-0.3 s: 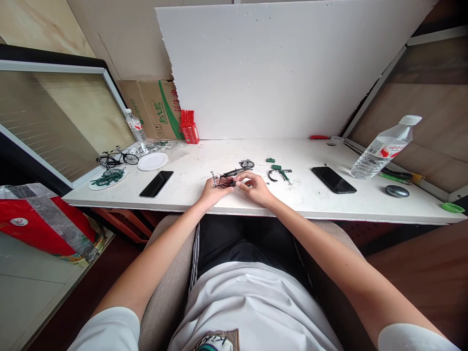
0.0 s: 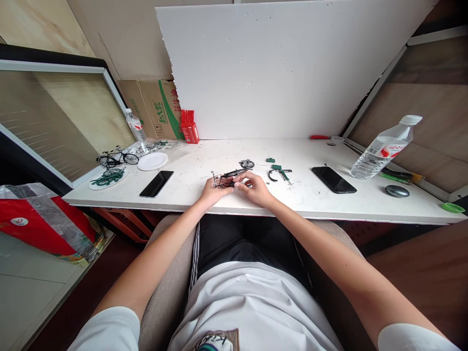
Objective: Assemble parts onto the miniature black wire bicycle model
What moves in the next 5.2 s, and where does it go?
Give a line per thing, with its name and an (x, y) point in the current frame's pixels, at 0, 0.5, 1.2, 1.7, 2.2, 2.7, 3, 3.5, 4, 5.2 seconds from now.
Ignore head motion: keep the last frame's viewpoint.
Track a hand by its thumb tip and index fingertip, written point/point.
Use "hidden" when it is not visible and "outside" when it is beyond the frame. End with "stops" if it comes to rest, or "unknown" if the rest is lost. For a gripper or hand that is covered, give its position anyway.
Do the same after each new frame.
left hand: (238, 187)/(234, 180) (237, 187)/(235, 180) (234, 182)/(234, 179) stops

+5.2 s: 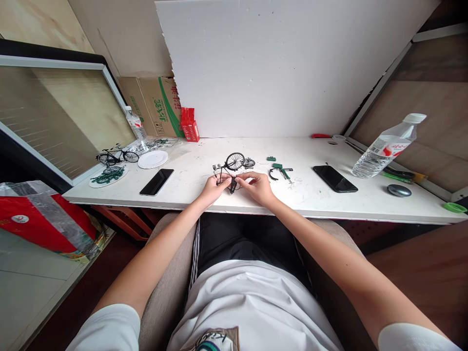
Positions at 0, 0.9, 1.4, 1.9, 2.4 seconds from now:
left hand: (233, 179)/(232, 178) (235, 184)/(233, 178) (236, 187)/(233, 178) stops

